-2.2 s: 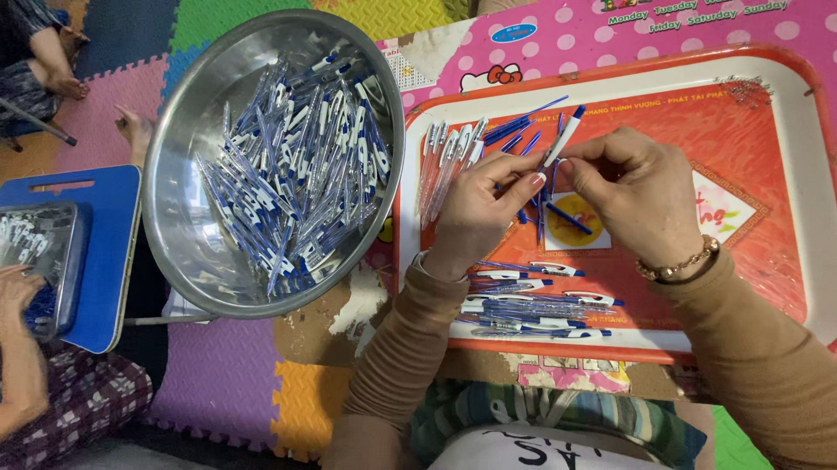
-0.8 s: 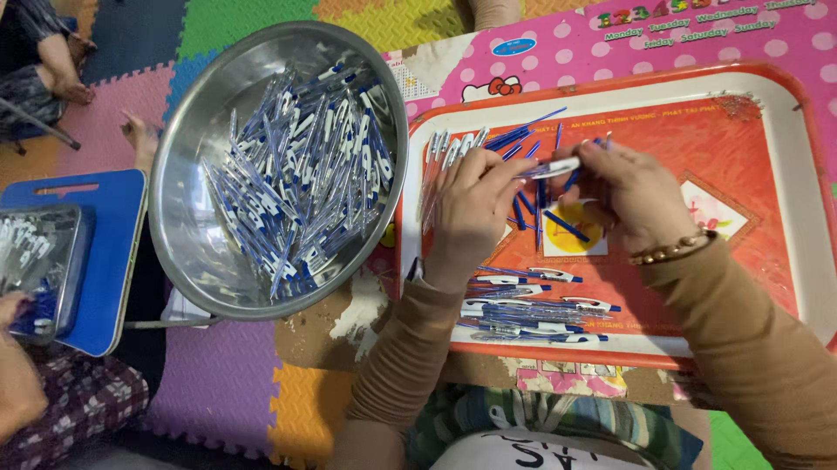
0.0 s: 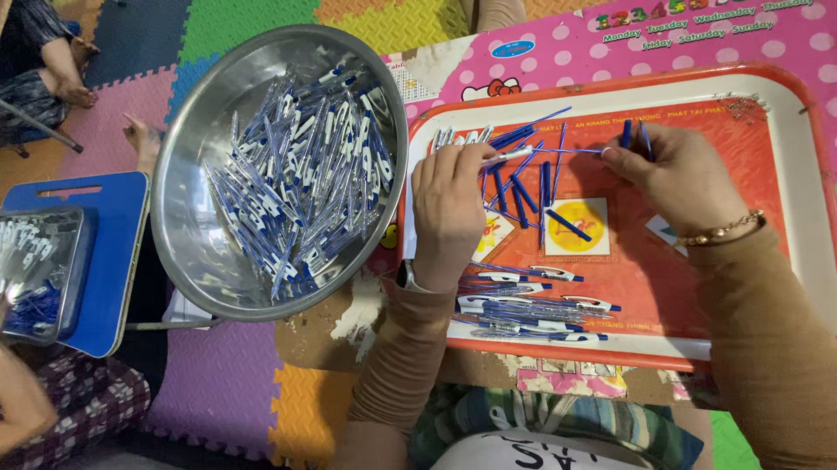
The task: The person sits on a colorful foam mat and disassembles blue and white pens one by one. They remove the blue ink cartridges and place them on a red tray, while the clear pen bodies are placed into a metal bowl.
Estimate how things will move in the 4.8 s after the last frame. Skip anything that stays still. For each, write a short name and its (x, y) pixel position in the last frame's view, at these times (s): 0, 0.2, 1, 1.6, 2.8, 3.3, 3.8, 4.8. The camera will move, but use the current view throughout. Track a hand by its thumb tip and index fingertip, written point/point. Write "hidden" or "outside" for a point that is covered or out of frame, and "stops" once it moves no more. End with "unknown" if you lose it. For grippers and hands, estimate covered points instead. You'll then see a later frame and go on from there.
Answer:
thin blue ink cartridge: (646, 141) (653, 137) (629, 143) (652, 139) (566, 185) (631, 147) (637, 146) (557, 199)
thin blue ink cartridge: (573, 150) (577, 148) (552, 141) (580, 142) hidden hidden hidden hidden
short blue pen plunger: (626, 134) (632, 132) (602, 136) (629, 137) (546, 176) (557, 173) (557, 173) hidden
bunch of clear pen barrels: (455, 141) (455, 141) (455, 141) (461, 154) (464, 154) (463, 156) (450, 163) (459, 157)
left hand: (477, 166)/(493, 154) (465, 175)/(485, 161) (480, 175)/(489, 156) (446, 173)/(450, 150) (473, 180)/(459, 140) (475, 170)/(464, 137) (532, 209)/(538, 183) (453, 168)/(465, 156)
right hand: (608, 153)/(604, 160) (614, 148)/(612, 160) (585, 154)/(587, 157) (617, 156)/(629, 162) (543, 202)/(534, 178) (606, 159)/(591, 152) (608, 159)/(609, 160) (538, 209)/(533, 187)

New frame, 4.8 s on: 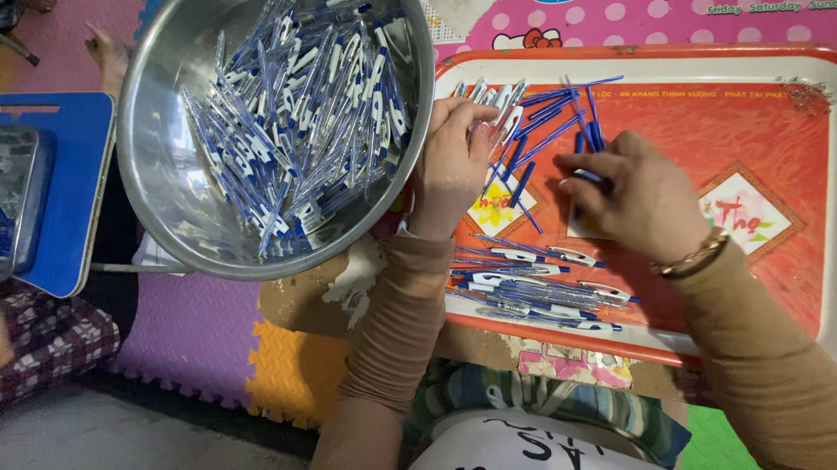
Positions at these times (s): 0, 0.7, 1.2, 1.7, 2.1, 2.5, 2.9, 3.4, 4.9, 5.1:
blue and white pen with clear barrel: (544, 252) (544, 252) (544, 252) (544, 252) (544, 252) (544, 252) (543, 237) (545, 132) (568, 155) (572, 151)
thin blue ink cartridge: (588, 175) (692, 125) (654, 137) (633, 147) (634, 148) (614, 205) (606, 220) hidden hidden hidden
bunch of clear pen barrels: (487, 115) (489, 117) (501, 120) (489, 113) (496, 117) (511, 125) (516, 118) (504, 113) stops
left hand: (480, 127)/(495, 115) (487, 135)/(484, 99) (482, 127)/(480, 94) (478, 139)/(478, 97) (482, 136)/(478, 97) (490, 117)/(497, 85) (508, 126)/(517, 100) (529, 135)/(551, 108) (562, 165)/(579, 129) (570, 164)/(578, 127)
right hand: (567, 185)/(562, 159) (675, 136)/(651, 128) (617, 158)/(619, 147) (603, 169)/(608, 138) (610, 168)/(608, 142) (586, 242)/(600, 231) (588, 251)/(595, 238) (669, 116)/(649, 125) (589, 157)/(586, 152) (594, 152)/(594, 153)

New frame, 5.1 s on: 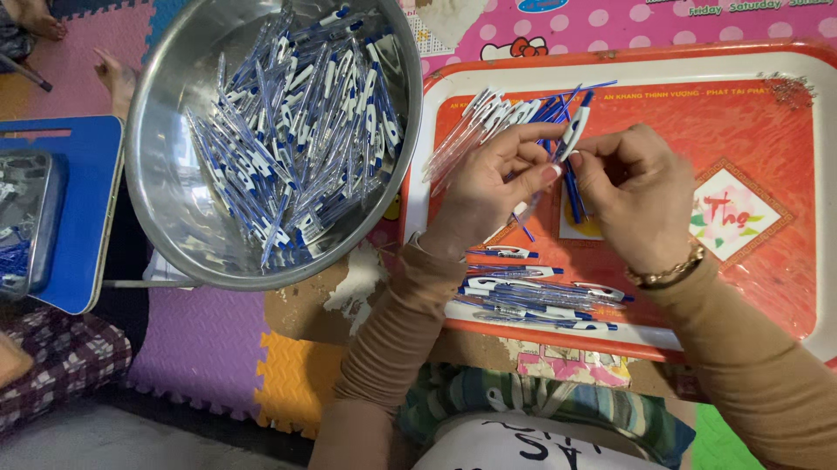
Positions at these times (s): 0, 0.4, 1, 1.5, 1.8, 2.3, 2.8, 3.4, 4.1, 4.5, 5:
blue and white pen with clear barrel: (558, 157) (551, 163) (537, 160) (529, 158) (519, 157) (512, 140) (543, 161) (543, 158) (488, 138) hidden hidden
thin blue ink cartridge: hidden (643, 136) (742, 108) (749, 111) (773, 102) (700, 112) (649, 135) (660, 125) (789, 89) (794, 86) (686, 121)
blue ink cartridge with plunger: hidden hidden (644, 129) (668, 113) (684, 107) (633, 146) (571, 206) stops
left hand: (556, 169)/(562, 133) (542, 165)/(573, 144) (524, 160)/(552, 144) (520, 155)/(545, 145) (507, 150)/(536, 139) (501, 140)/(523, 119) (540, 162)/(552, 154) (540, 155)/(522, 98) (468, 140)/(484, 130) (546, 211)/(555, 207) (577, 272)/(576, 271)
right hand: (581, 156)/(581, 157) (607, 131)/(591, 116) (696, 80)/(675, 77) (707, 79)/(700, 81) (733, 68)/(725, 70) (651, 100)/(643, 96) (609, 122)/(569, 139) (611, 127)/(582, 141) (789, 104)/(759, 62) (764, 79)/(761, 54) (713, 89)/(679, 107)

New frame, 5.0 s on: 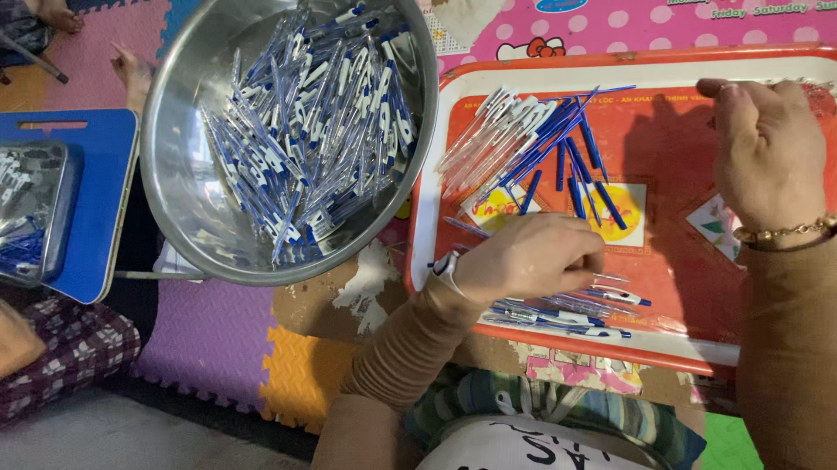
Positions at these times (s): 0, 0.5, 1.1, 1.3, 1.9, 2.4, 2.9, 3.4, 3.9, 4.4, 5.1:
blue and white pen with clear barrel: hidden (544, 165) (551, 144) (606, 149) (584, 153) (579, 158) (582, 160) (578, 151) (596, 165) (564, 158) (571, 149)
thin blue ink cartridge: (705, 124) (600, 155) (606, 153) (608, 152) (614, 149) hidden hidden hidden (815, 109) (668, 130) (668, 130)
blue ink cartridge with plunger: hidden hidden hidden hidden hidden hidden hidden hidden (735, 98) (634, 144) (634, 132)
left hand: (589, 275)/(587, 273) (540, 148)/(551, 128) (547, 149)/(527, 138) (557, 163)/(566, 169) (574, 180)/(578, 153) (575, 182)/(574, 152) (576, 181)/(578, 155) (574, 174)/(580, 153) (568, 176)/(594, 167) (555, 153)/(584, 149) (573, 150)/(573, 112)
right hand: (734, 92)/(697, 110) (607, 156)/(601, 145) (624, 140)/(623, 136) (670, 110)/(672, 107) (621, 148)/(619, 145) (603, 162)/(595, 150) (605, 163)/(600, 155) (630, 133)/(618, 124) (791, 74)/(754, 76) (633, 142)/(616, 149) (624, 142)/(610, 143)

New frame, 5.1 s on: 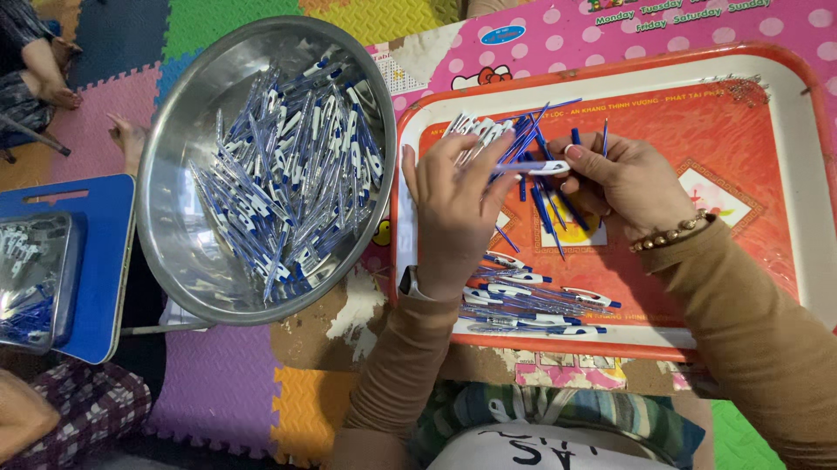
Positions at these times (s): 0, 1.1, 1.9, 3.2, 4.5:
blue and white pen with clear barrel: (513, 167) (429, 164) (445, 156) (458, 153) (460, 189)
thin blue ink cartridge: (605, 138) (622, 127) (606, 140) hidden hidden
blue ink cartridge with plunger: (577, 144) (585, 151) (548, 169) (494, 192) (498, 196)
left hand: (515, 168)/(507, 135) (428, 169)/(447, 151) (468, 162)/(470, 159) (446, 160)/(449, 124) (457, 166)/(451, 149)
right hand: (569, 153)/(558, 155) (591, 144)/(580, 139) (578, 158)/(568, 163) (535, 175)/(525, 170) (532, 158)/(536, 142)

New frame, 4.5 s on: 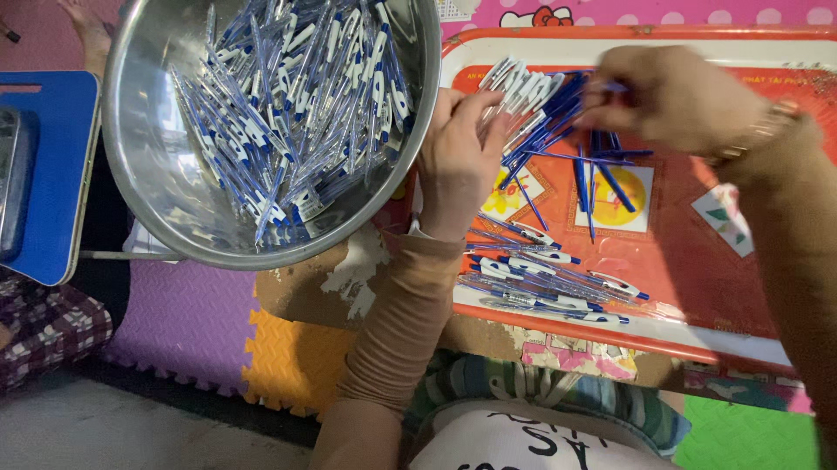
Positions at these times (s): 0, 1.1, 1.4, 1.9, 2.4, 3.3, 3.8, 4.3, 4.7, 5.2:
blue and white pen with clear barrel: hidden (549, 253) (579, 201) (550, 125) (589, 142) (593, 159) (603, 155) (591, 161) (595, 164) (572, 146)
thin blue ink cartridge: hidden hidden hidden hidden hidden hidden hidden (691, 130) (719, 126) (703, 124)
bunch of clear pen barrels: (514, 98) (516, 90) (499, 106) stops
left hand: (506, 118)/(502, 96) (526, 115)/(528, 78) (555, 131)/(575, 114) (568, 134)/(582, 113) (594, 175)/(590, 135) (588, 179)/(604, 125) (599, 181)/(615, 125) (594, 166)/(621, 167) (593, 167)/(617, 185) (567, 153)/(581, 137)
right hand: (586, 123)/(594, 105) (552, 270)/(560, 236) (594, 211)/(598, 208) (595, 172)/(597, 181) (623, 152)/(621, 144) (620, 156)/(614, 148) (625, 154)/(628, 143) (652, 125)/(626, 107) (683, 114)/(647, 119) (654, 119)/(637, 113)

